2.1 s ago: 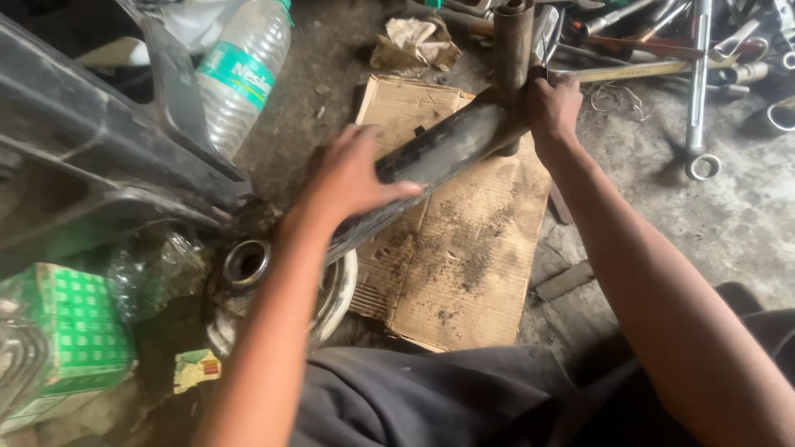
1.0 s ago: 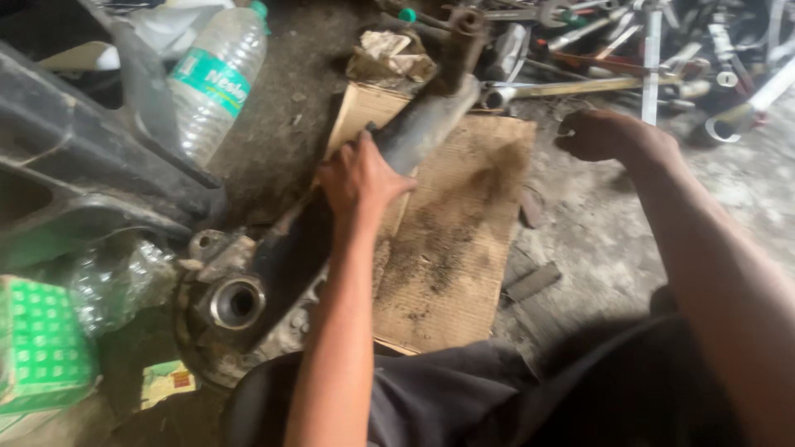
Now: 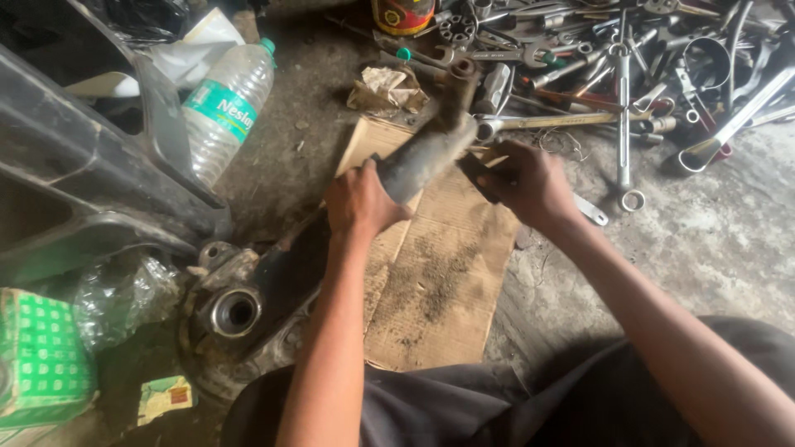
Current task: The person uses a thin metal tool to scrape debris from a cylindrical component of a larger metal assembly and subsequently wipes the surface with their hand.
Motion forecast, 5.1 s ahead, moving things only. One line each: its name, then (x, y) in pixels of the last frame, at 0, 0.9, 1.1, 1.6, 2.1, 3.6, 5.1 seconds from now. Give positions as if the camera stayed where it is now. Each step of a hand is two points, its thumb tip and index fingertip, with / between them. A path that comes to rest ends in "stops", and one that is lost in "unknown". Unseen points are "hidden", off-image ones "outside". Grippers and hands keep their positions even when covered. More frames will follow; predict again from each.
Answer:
black metal swing arm with hub and cylindrical pivot: (333, 226) (338, 219) (339, 227) (351, 236) (343, 225) stops
dark strip of sandpaper: (478, 174) (459, 136) (454, 128) (454, 127) (561, 79) hidden hidden
left hand: (405, 208)/(371, 170) (418, 208)/(385, 174) (416, 207)/(383, 173) (410, 205)/(385, 169) (425, 212)/(379, 161) stops
right hand: (485, 174)/(487, 159) (454, 161)/(448, 127) (446, 158)/(449, 130) (442, 150)/(445, 128) (539, 98)/(532, 88) (451, 118)/(508, 87) (446, 122)/(511, 88)

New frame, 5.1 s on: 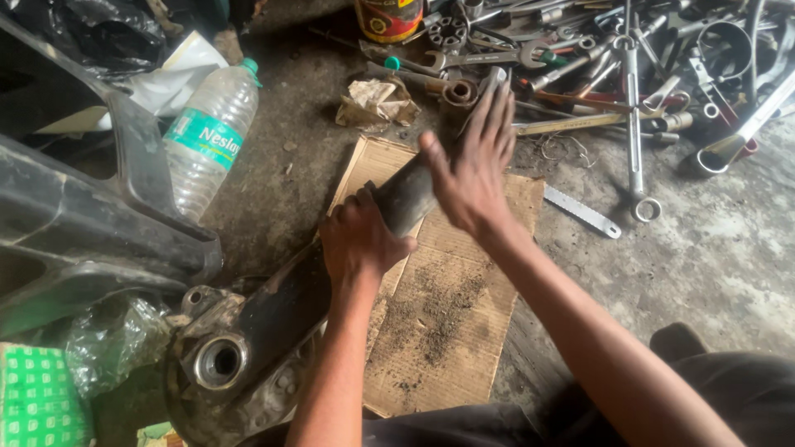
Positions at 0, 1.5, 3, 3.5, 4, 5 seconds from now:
dark strip of sandpaper: hidden hidden (493, 107) (493, 118) (499, 80) (446, 123)
left hand: (409, 244)/(363, 197) (394, 235)/(361, 183) (410, 242)/(363, 188) (414, 244)/(362, 186) (408, 244)/(362, 191) (412, 248)/(373, 215)
right hand: (424, 149)/(492, 106) (425, 161)/(481, 128) (486, 109)/(473, 109) (497, 120)/(490, 103) (505, 106)/(486, 88) (476, 124)/(444, 108)

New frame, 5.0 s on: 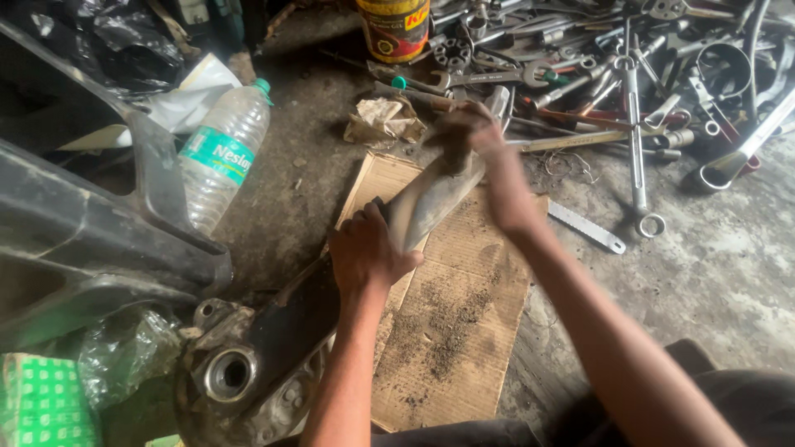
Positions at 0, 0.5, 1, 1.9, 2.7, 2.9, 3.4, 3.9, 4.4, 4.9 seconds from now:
dark strip of sandpaper: (447, 139) (441, 298) (461, 260) (467, 110) (451, 168) (445, 137) (442, 165) (434, 152) (443, 171) (433, 131)
left hand: (416, 260)/(377, 229) (415, 255)/(375, 215) (411, 255)/(366, 200) stops
right hand: (476, 140)/(445, 124) (439, 222)/(460, 230) (454, 270)/(473, 267) (489, 121)/(504, 127) (469, 156)/(485, 152) (473, 137)/(488, 141) (467, 146)/(481, 146) (469, 148)/(483, 144) (466, 159)/(473, 143) (475, 129)/(490, 131)

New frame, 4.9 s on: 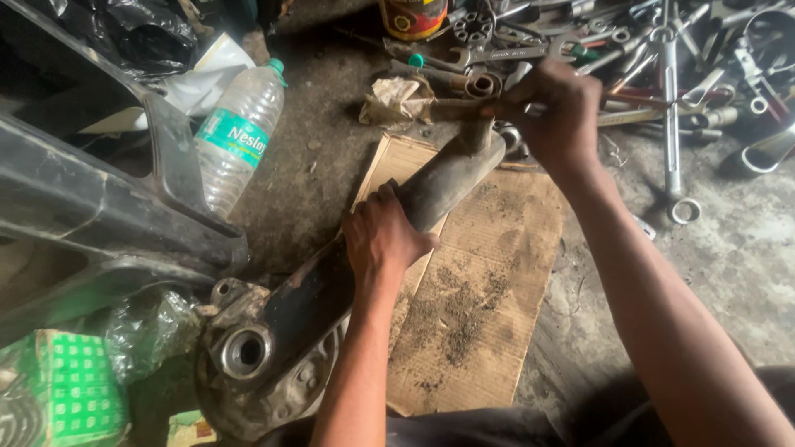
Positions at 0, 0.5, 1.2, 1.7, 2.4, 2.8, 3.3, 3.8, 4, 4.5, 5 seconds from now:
dark strip of sandpaper: (452, 109) (473, 144) (463, 145) (462, 101) (465, 99) (463, 116) (465, 122) (456, 64) (467, 65) (471, 101) (455, 100)
right hand: (496, 107)/(512, 109) (496, 122)/(511, 123) (491, 123)/(500, 115) (503, 89)/(518, 99) (505, 84)/(520, 93) (496, 104)/(511, 112) (495, 115)/(513, 115) (490, 93)/(503, 98) (493, 93)/(501, 91) (496, 108)/(520, 111) (490, 116)/(494, 123)

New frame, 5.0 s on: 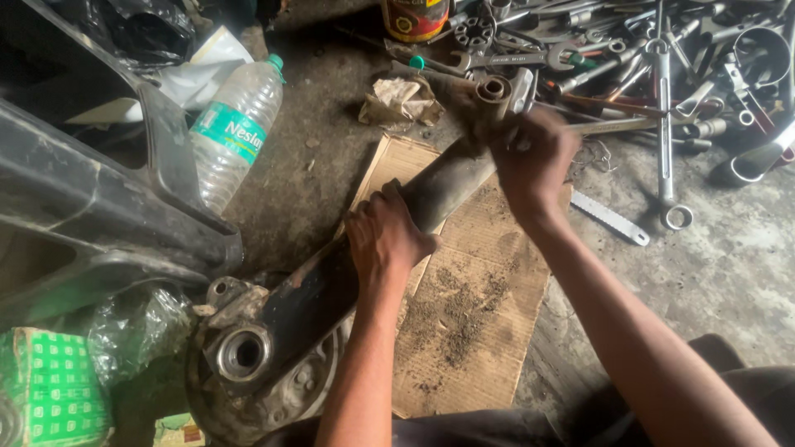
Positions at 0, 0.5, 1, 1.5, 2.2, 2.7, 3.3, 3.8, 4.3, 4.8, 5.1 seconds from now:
black metal swing arm with hub and cylindrical pivot: (353, 255) (352, 255) (347, 256) (351, 257) (347, 257) (351, 255) (351, 260) (354, 256) (349, 254) (360, 255) (345, 275)
dark strip of sandpaper: (457, 104) (458, 121) (467, 103) (460, 150) (460, 145) (457, 133) (449, 126) (450, 102) (457, 150) (455, 153) (451, 161)
left hand: (427, 233)/(385, 185) (430, 235)/(384, 187) (426, 236)/(385, 187) (423, 236)/(385, 189) (428, 240)/(381, 184) (426, 241)/(385, 195) (429, 242)/(384, 193) (443, 232)/(388, 187) (490, 246)/(450, 188) (567, 205)/(533, 171) (594, 210)/(571, 198)
right hand: (492, 121)/(495, 129) (483, 125)/(487, 122) (491, 111)/(496, 120) (487, 138)/(492, 146) (470, 138)/(480, 140) (480, 127)/(486, 138) (478, 135)/(487, 134) (487, 104)/(486, 98) (476, 148)/(463, 125) (481, 138)/(478, 135) (474, 140)/(468, 132)

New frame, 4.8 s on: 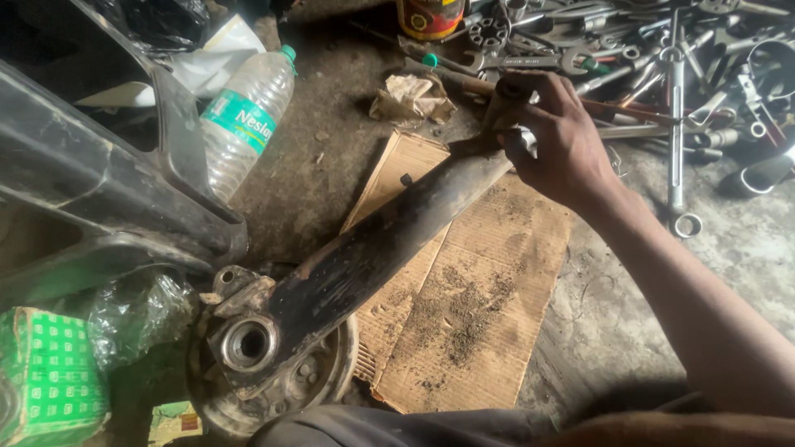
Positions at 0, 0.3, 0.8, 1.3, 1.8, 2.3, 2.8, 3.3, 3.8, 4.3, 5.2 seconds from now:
black metal swing arm with hub and cylindrical pivot: (373, 246) (357, 264) (368, 250) (367, 251) (371, 246) (379, 244) (386, 228) (396, 232) (385, 239) (392, 242) (381, 250)
dark strip of sandpaper: (475, 145) (470, 153) (472, 119) (481, 104) (497, 112) (504, 110) (515, 82) (528, 76) (513, 93) (526, 60) (509, 96)
left hand: (589, 202)/(555, 167) (618, 209)/(593, 196) (478, 138)/(470, 120) (493, 132)/(473, 80) (520, 123)/(510, 94) (542, 96)/(525, 96) (538, 77)/(511, 89) (550, 76)/(537, 80) (537, 104)/(519, 105) (564, 64)/(550, 43) (545, 110)/(527, 87)
right hand: (503, 132)/(500, 128) (495, 133)/(490, 125) (501, 118)/(499, 109) (497, 128)/(513, 70) (510, 110)/(511, 74) (526, 85)/(516, 84) (543, 62)/(518, 80) (567, 47)/(539, 75) (550, 60)/(542, 92) (557, 56)/(545, 69) (558, 63)/(537, 79)

